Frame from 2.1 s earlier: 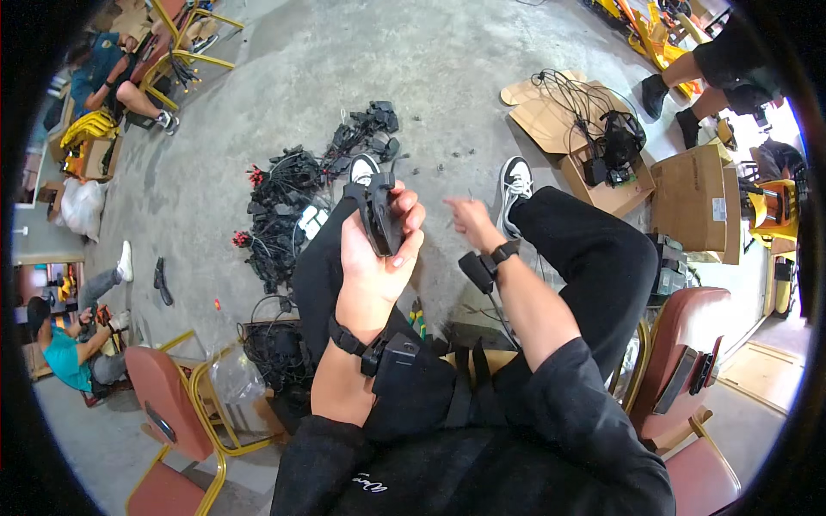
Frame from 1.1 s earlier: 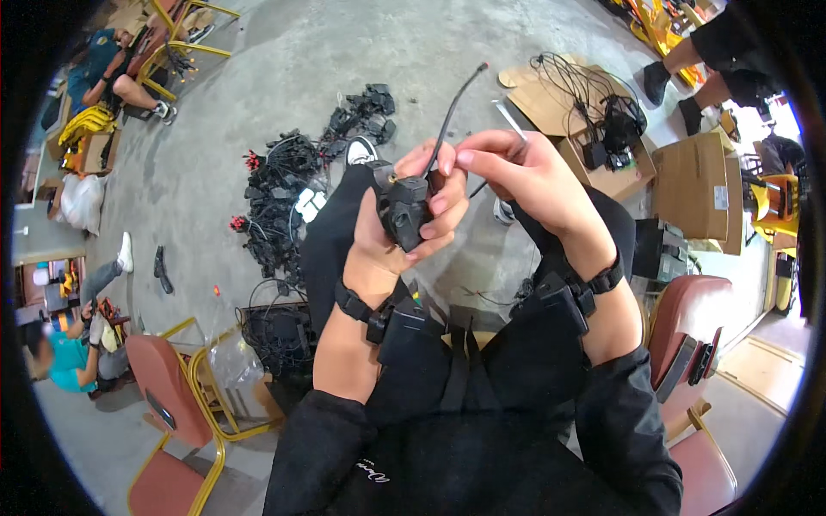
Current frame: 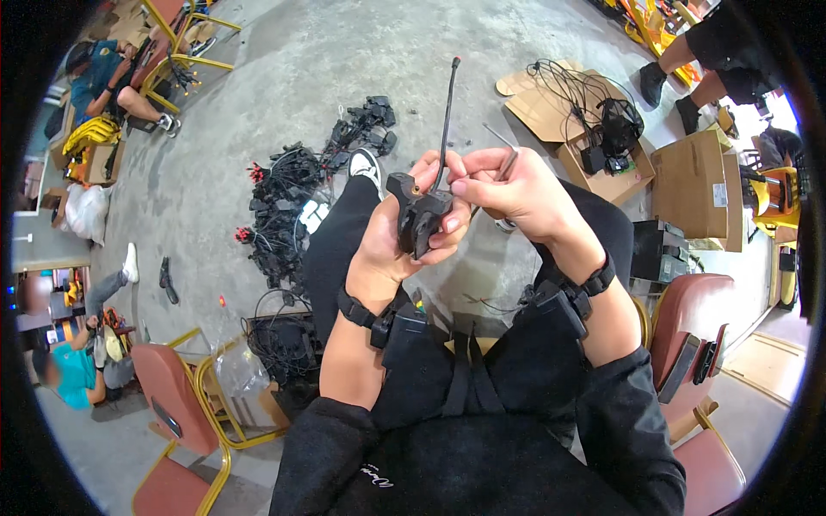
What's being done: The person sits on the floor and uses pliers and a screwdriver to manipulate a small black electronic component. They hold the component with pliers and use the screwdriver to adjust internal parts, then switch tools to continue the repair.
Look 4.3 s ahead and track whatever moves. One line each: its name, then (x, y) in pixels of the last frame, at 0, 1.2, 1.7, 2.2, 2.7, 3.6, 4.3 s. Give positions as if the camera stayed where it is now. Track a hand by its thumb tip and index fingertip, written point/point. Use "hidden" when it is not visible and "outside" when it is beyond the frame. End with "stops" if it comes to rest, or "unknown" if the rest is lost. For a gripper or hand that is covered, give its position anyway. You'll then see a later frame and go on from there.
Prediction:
black plastic component with short cable: (419, 214) (416, 204) (415, 205) (421, 206) (415, 203) (435, 215) (619, 170)
silver L-shaped hex key: (511, 155) (525, 177) (521, 177) (518, 178) (513, 171) (507, 175) (666, 154)
left hand: (425, 164)/(452, 169) (418, 166)/(447, 179) (421, 167)/(448, 183) (415, 171)/(448, 175) (410, 169)/(440, 172) (431, 174)/(469, 197) (464, 129)/(465, 146)
right hand: (453, 184)/(453, 182) (451, 233)/(444, 216) (453, 235)/(443, 221) (448, 225)/(440, 219) (445, 213)/(436, 208) (449, 228)/(429, 190) (611, 183)/(615, 142)

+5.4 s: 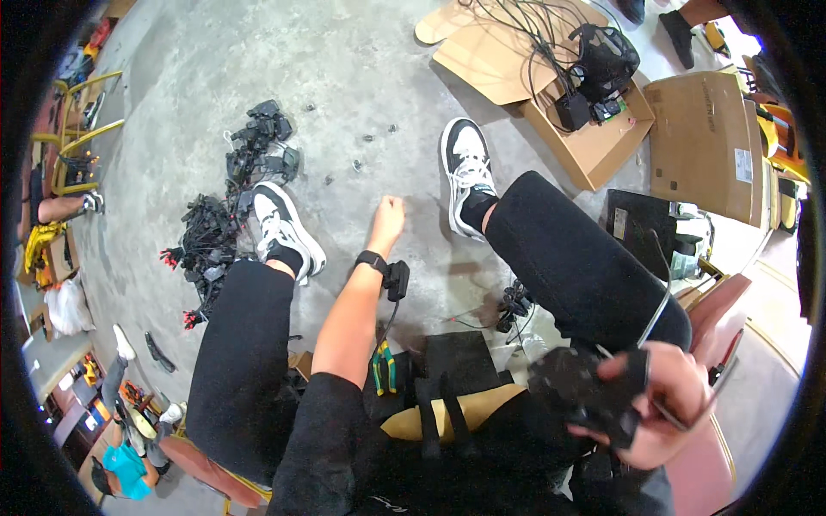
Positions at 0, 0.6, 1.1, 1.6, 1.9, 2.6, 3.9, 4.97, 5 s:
black plastic component with short cable: (591, 393) (462, 390) (401, 446) (370, 469) (357, 482) (355, 487) (357, 477) stops
silver L-shaped hex key: (707, 402) (606, 358) (552, 441) (503, 484) (483, 501) (486, 505) (463, 488) (461, 503) (460, 502)
small metal nut: hidden hidden hidden hidden hidden (318, 492) hidden (302, 515) outside
left hand: (400, 200)/(401, 205) (342, 294)/(368, 282) (290, 390)/(316, 357) (251, 477)/(269, 455) (286, 493)/(281, 472) (317, 492)/(292, 485) (309, 480)/(305, 489) (303, 515)/(278, 507) outside/(276, 511)
right hand: (566, 405)/(614, 369) (461, 420)/(479, 364) (404, 468)/(402, 424) (383, 482)/(359, 456) (367, 494)/(335, 466) (370, 506)/(349, 465) (366, 502)/(351, 448) (386, 474)/(342, 484) (385, 475)/(343, 482)

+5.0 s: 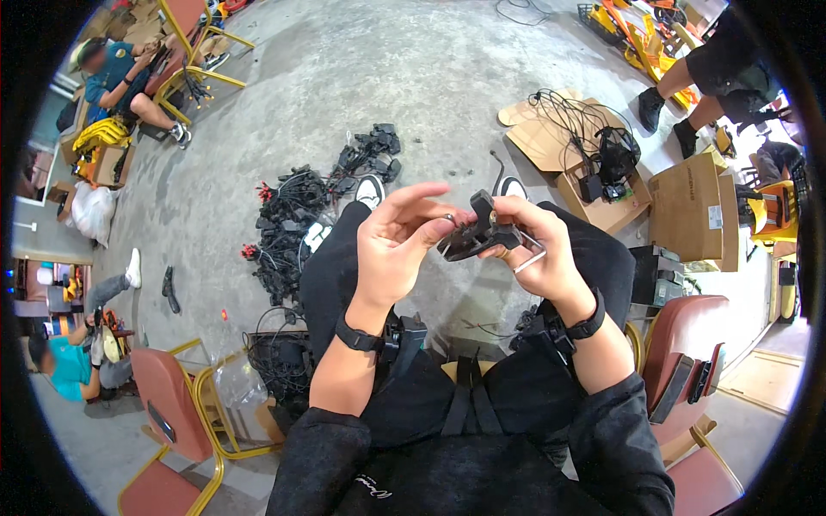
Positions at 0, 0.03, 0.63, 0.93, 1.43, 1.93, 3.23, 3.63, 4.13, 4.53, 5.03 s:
silver L-shaped hex key: (534, 258) (534, 258) (536, 266) (535, 265) (535, 259) (536, 253) (530, 252) (523, 252) stops
small metal nut: (450, 219) (450, 220) (459, 236) (459, 234) (458, 231) (459, 225) hidden hidden hidden hidden hidden
left hand: (448, 223)/(449, 195) (449, 224)/(448, 195) (455, 236)/(456, 228) (453, 237)/(456, 228) (453, 236)/(459, 224) (452, 234)/(451, 214) (440, 232)/(430, 209) (448, 217)/(452, 213) (445, 214)/(453, 206) (443, 213)/(450, 217) (445, 215)/(451, 221)
right hand: (487, 245)/(481, 205) (487, 246)/(481, 206) (475, 262)/(475, 219) (475, 259)/(474, 217) (478, 255)/(472, 220) (480, 242)/(470, 213) (475, 244)/(464, 220) (471, 244)/(468, 209) stops

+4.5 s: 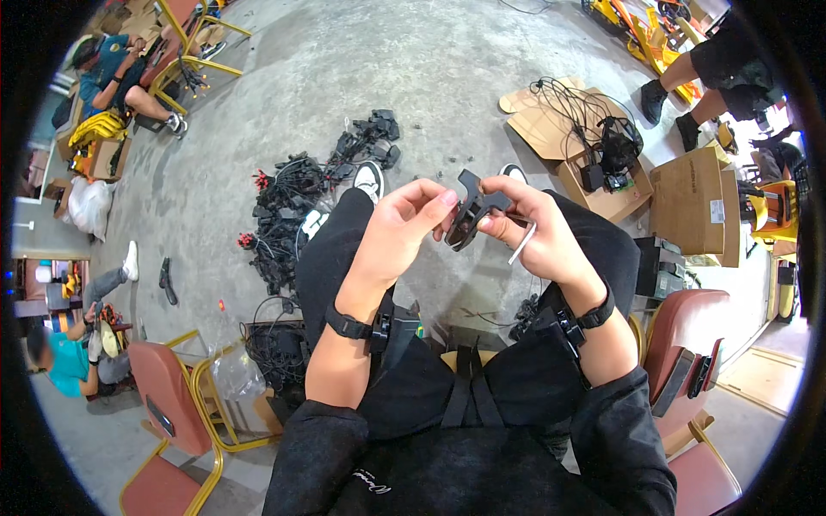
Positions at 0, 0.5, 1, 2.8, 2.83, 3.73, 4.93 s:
black plastic component with short cable: (472, 209) (471, 210) (471, 210) (539, 212) (534, 208) (486, 134) (504, 152)
silver L-shaped hex key: (525, 239) (524, 241) (524, 240) hidden hidden (530, 134) (551, 195)
pliers with green and yellow handles: (419, 328) (419, 328) (419, 328) (419, 328) (419, 328) (419, 328) (420, 207)
left hand: (446, 198)/(454, 202) (449, 200)/(455, 206) (451, 200)/(458, 203) (346, 243)/(311, 258) (336, 269)/(306, 283) (411, 254)/(400, 260) (423, 239)/(449, 206)
right hand: (475, 225)/(473, 193) (474, 226)/(470, 193) (476, 224)/(472, 194) (561, 207)/(550, 218) (545, 199)/(538, 212) (487, 135)/(482, 128) (515, 159)/(502, 136)

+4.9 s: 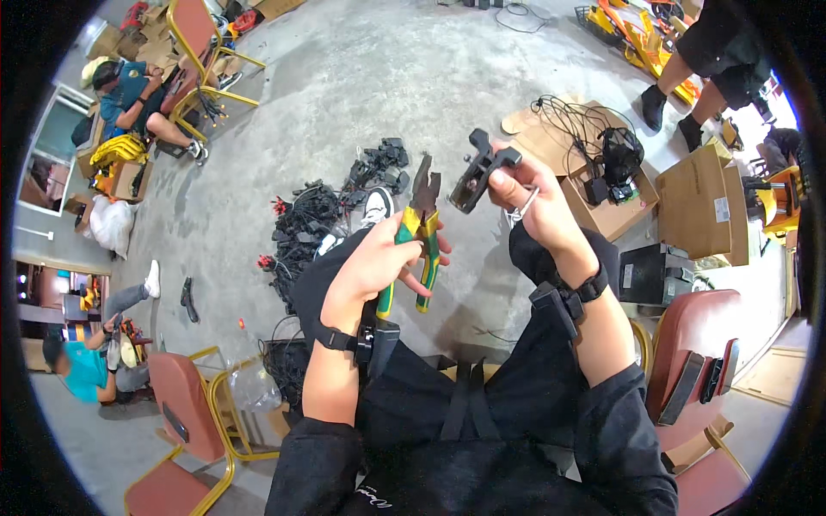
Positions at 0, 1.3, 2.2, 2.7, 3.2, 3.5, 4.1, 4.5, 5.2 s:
black plastic component with short cable: (480, 170) (436, 223) (439, 226) (437, 224) (415, 206) (334, 199) (354, 178) (402, 191) (427, 201)
silver L-shaped hex key: (527, 205) (487, 250) (485, 243) (479, 238) (469, 238) (437, 308) (433, 293) (484, 204) (453, 204)
pliers with green and yellow handles: (417, 226) (423, 246) (423, 245) (419, 245) (420, 254) (370, 238) (384, 223) (407, 239) (415, 240)
left hand: (417, 253)/(440, 223) (430, 263)/(428, 230) (426, 265)/(426, 229) (414, 263)/(416, 236) (421, 255)/(426, 239) (378, 232)/(375, 218) (346, 219)/(385, 193) (372, 222)/(417, 227) (392, 229)/(426, 242)
right hand: (489, 175)/(480, 156) (444, 228)/(432, 210) (444, 217)/(430, 222) (439, 217)/(431, 221) (437, 221)/(451, 213) (409, 312)/(419, 249) (407, 295)/(432, 253) (468, 223)/(476, 222) (460, 215)/(459, 207)

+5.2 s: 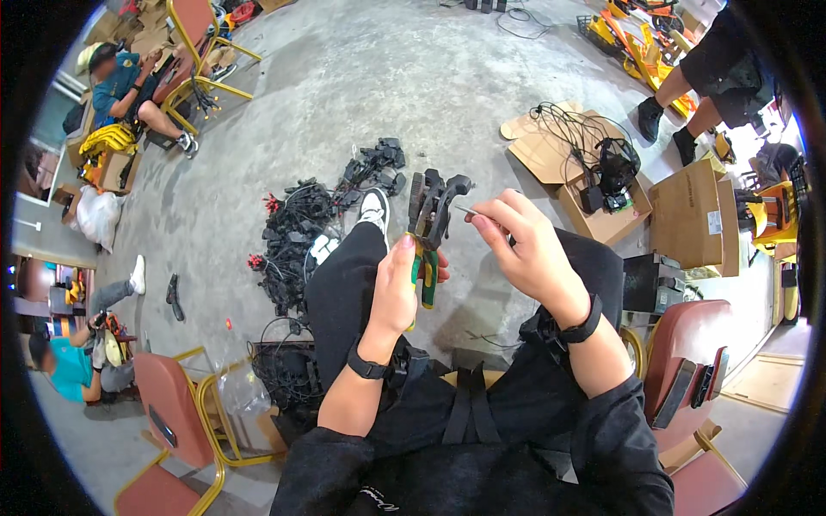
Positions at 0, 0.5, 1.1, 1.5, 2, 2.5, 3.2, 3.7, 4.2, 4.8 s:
black plastic component with short cable: (440, 206) (444, 209) (444, 211) (445, 210) (445, 210) (442, 209) (440, 209) (476, 252) stops
silver L-shaped hex key: (470, 212) (512, 190) (482, 234) (492, 248) (491, 248) (488, 244) (496, 206) (520, 265) (528, 271) (523, 277)
pliers with green and yellow handles: (419, 245) (419, 238) (416, 240) (418, 239) (418, 238) (417, 237) (417, 248) (438, 269) (438, 265) (432, 265)
left hand: (403, 235)/(436, 249) (410, 239)/(433, 246) (410, 241)/(425, 240) (411, 241)/(427, 244) (414, 240)/(430, 243) (414, 242)/(428, 240) (407, 247)/(440, 245) (434, 283)/(464, 262) (438, 275)/(455, 254) (434, 277)/(443, 249)
right hand: (477, 224)/(476, 215) (476, 226)/(474, 207) (482, 213)/(457, 237) (486, 208)/(462, 239) (484, 212)/(461, 237) (480, 216)/(460, 238) (460, 236)/(456, 205) (474, 270)/(463, 247) (475, 266)/(469, 259) (479, 278)/(455, 237)

